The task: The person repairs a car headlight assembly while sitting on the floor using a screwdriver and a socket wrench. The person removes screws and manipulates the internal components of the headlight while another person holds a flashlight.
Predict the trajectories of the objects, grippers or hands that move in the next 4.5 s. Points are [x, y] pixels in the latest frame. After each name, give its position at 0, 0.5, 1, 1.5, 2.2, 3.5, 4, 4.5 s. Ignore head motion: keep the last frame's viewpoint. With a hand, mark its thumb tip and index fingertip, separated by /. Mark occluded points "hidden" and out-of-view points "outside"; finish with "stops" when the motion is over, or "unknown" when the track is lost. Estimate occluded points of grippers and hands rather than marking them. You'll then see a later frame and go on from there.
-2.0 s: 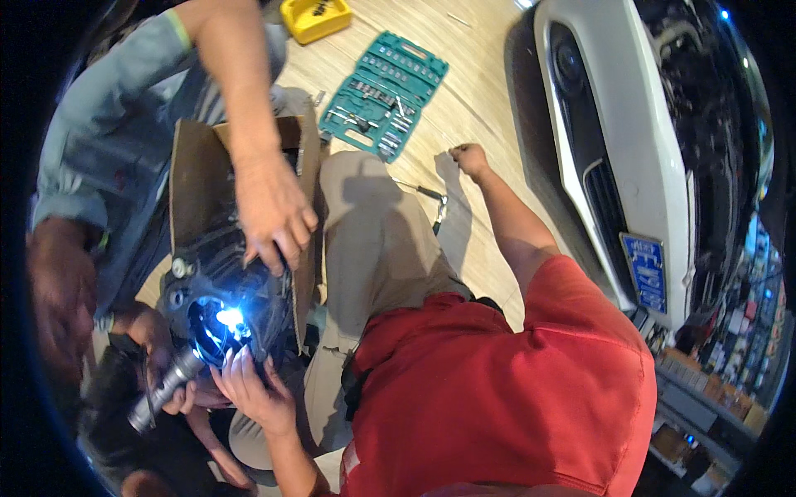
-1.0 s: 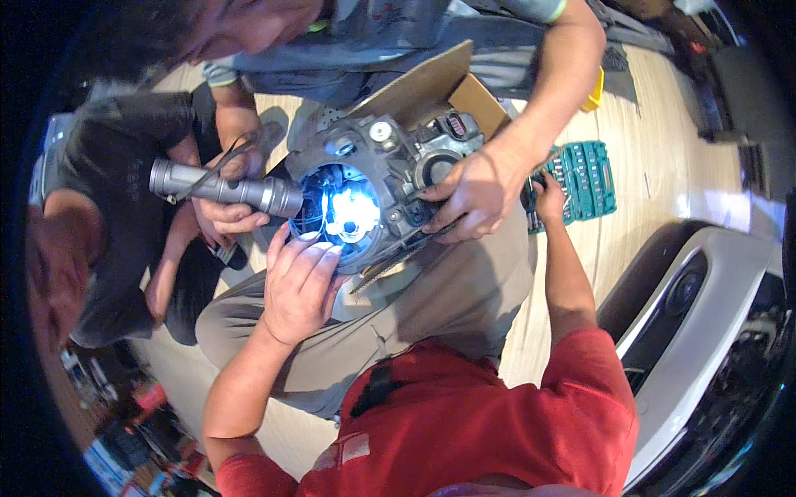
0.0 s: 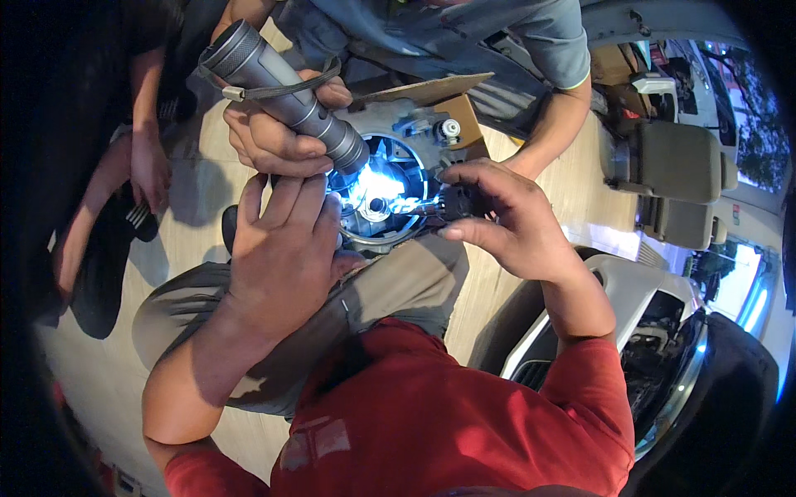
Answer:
headlight bulb with black base: [448, 203] [412, 198] [395, 214] [397, 214] [389, 219] [381, 217] hidden hidden
left hand: [343, 261]/[335, 205] [319, 240]/[309, 198] [305, 239]/[298, 230] [308, 242]/[306, 221] [302, 236]/[301, 223] [293, 241]/[289, 241] [292, 230]/[287, 231] [285, 238]/[281, 239]
right hand: [449, 235]/[446, 181] [405, 228]/[407, 174] [405, 242]/[404, 201] [405, 238]/[418, 208] [404, 237]/[393, 202] [394, 238]/[421, 218] [414, 228]/[423, 220] [399, 218]/[395, 207]

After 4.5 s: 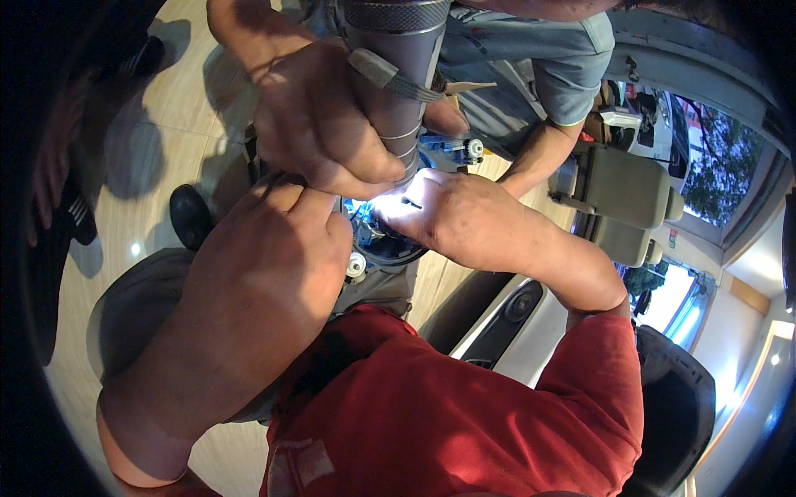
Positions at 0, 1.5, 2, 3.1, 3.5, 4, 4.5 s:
left hand: [327, 243]/[318, 243] [343, 303]/[332, 241] [336, 263]/[336, 226] [305, 207]/[305, 188] [332, 203]/[333, 188] [323, 214]/[325, 204] [355, 207]/[367, 183]
right hand: [418, 228]/[412, 216] [417, 234]/[403, 215] [416, 243]/[411, 213] [410, 239]/[399, 198] [415, 242]/[409, 200] [406, 237]/[387, 202] [397, 239]/[402, 203]

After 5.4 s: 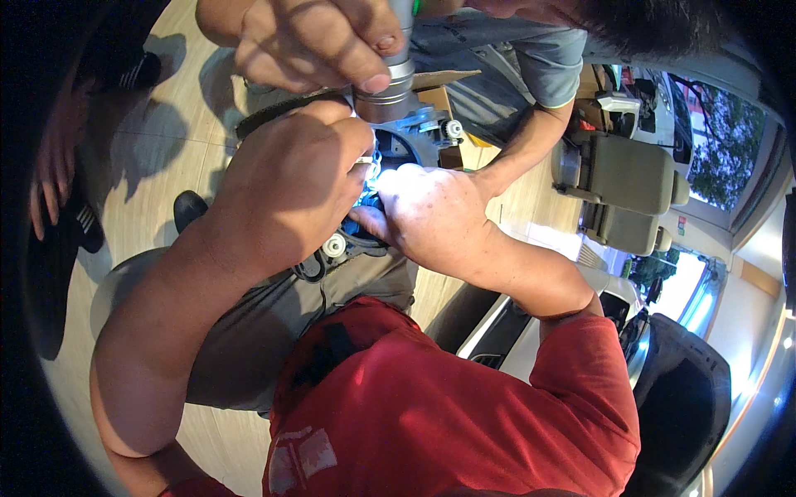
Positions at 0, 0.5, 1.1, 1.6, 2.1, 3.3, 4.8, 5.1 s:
headlight bulb with black base: hidden hidden hidden [407, 179] [413, 173] [398, 154] [381, 172] [400, 157]
left hand: [357, 170]/[355, 151] [344, 168]/[346, 151] [336, 169]/[336, 154] [323, 192]/[334, 156] [317, 161]/[323, 157] [336, 231]/[346, 182] [361, 224]/[363, 200] [327, 220]/[353, 173]
right hand: [358, 219]/[391, 200] [363, 224]/[396, 208] [362, 230]/[394, 210] [396, 204]/[413, 159] [404, 184]/[414, 173] [402, 178]/[406, 154] [399, 206]/[406, 180] [406, 186]/[413, 176]

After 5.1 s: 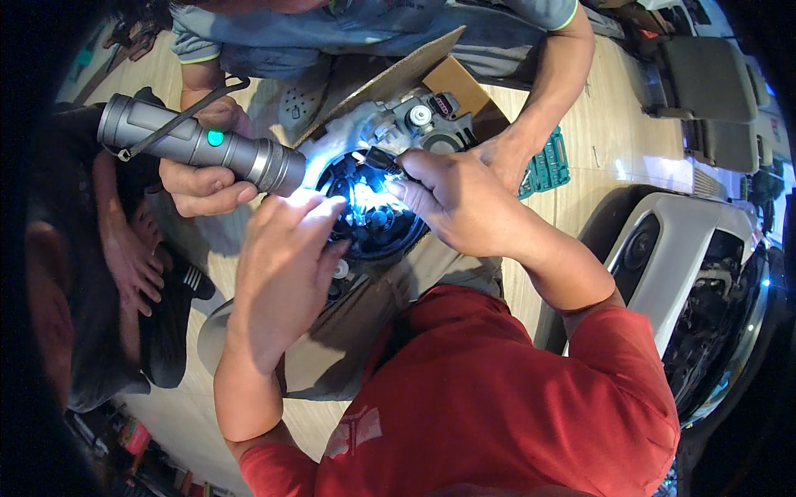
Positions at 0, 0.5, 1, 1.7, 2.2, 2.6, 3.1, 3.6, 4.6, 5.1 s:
headlight bulb with black base: [384, 165] [389, 154] [418, 159] [409, 168] [403, 164] [405, 167] [409, 164] [411, 166] [387, 145] [377, 151]
black wired bulb connector: hidden hidden hidden hidden hidden hidden hidden [338, 175] [337, 163] [356, 150]
left hand: [333, 247]/[334, 204] [331, 262]/[331, 239] [307, 220]/[316, 183] [319, 222]/[323, 200] [347, 214]/[340, 210] [349, 222]/[352, 205] [342, 225]/[346, 195] [338, 219]/[343, 187] [330, 231]/[327, 193] [314, 228]/[313, 193]
right hand: [398, 191]/[409, 176] [402, 176]/[390, 137] [411, 180]/[415, 148] [403, 185]/[407, 153] [402, 183]/[402, 153] [404, 184]/[402, 152] [409, 182]/[406, 150] [410, 183]/[409, 150] [391, 169]/[385, 136] [376, 175]/[374, 139]

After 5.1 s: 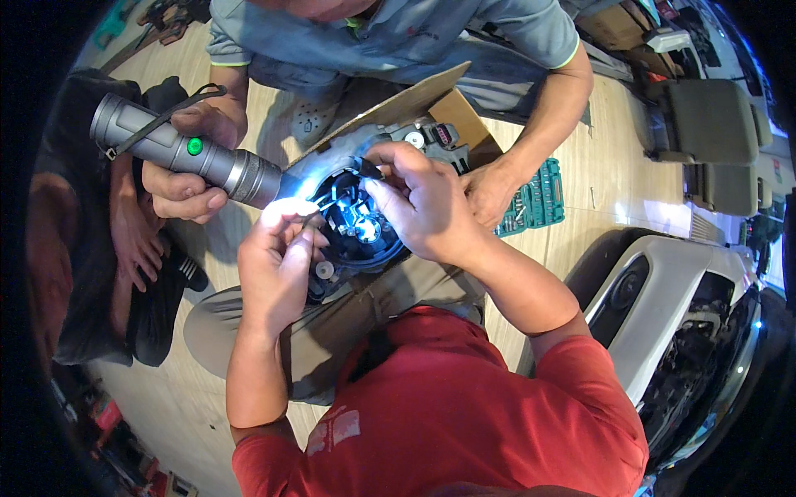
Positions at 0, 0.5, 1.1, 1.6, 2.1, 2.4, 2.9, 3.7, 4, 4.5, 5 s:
headlight bulb with black base: [372, 171] [394, 201] [375, 216] [339, 198] [337, 172] [324, 185] [327, 188] [329, 195] [327, 196] [331, 195] [350, 193]
black wired bulb connector: [353, 168] hidden hidden [318, 200] [314, 197] [288, 185] [295, 188] [308, 191] [310, 189] [314, 188] [329, 184]
left hand: [308, 233]/[311, 202] [291, 216]/[291, 190] [290, 221]/[294, 196] [297, 225]/[304, 197] [308, 215]/[312, 183] [274, 192]/[291, 171] [284, 195]/[290, 173] [295, 196]/[303, 190] [301, 199]/[302, 184] [306, 199]/[308, 182] [317, 196]/[315, 179]
right hand: [369, 193]/[370, 160] [403, 212]/[388, 192] [392, 221]/[378, 208] [346, 222]/[331, 182] [335, 198]/[331, 172] [346, 204]/[328, 174] [343, 203]/[337, 177] [350, 209]/[338, 189] [358, 221]/[337, 192] [359, 225]/[339, 195] [358, 208]/[349, 183]

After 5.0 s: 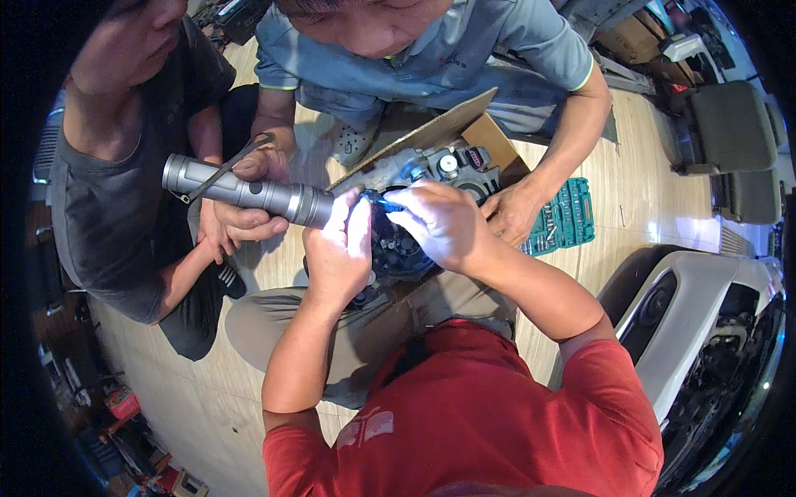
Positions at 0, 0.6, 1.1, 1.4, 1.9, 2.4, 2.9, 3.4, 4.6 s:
headlight bulb with black base: [391, 206] [375, 222] [375, 222] [374, 220] [377, 215] [378, 214] [378, 214] [375, 216] [371, 216]
black wired bulb connector: [372, 199] [352, 208] [350, 219] [351, 222] [363, 215] [362, 213] [360, 218] [356, 219] [353, 221]
left hand: [362, 209]/[360, 195] [346, 216]/[347, 192] [363, 229]/[355, 198] [368, 236]/[356, 205] [369, 234]/[361, 191] [370, 233]/[370, 189] [373, 230]/[372, 205] [368, 229]/[364, 206] [367, 227]/[357, 207]
right hand: [398, 220]/[390, 198] [386, 242]/[380, 224] [388, 241]/[375, 222] [390, 234]/[375, 220] [389, 236]/[388, 219] [390, 236]/[389, 221] [397, 230]/[388, 215] [395, 227]/[383, 213] [394, 233]/[382, 221]

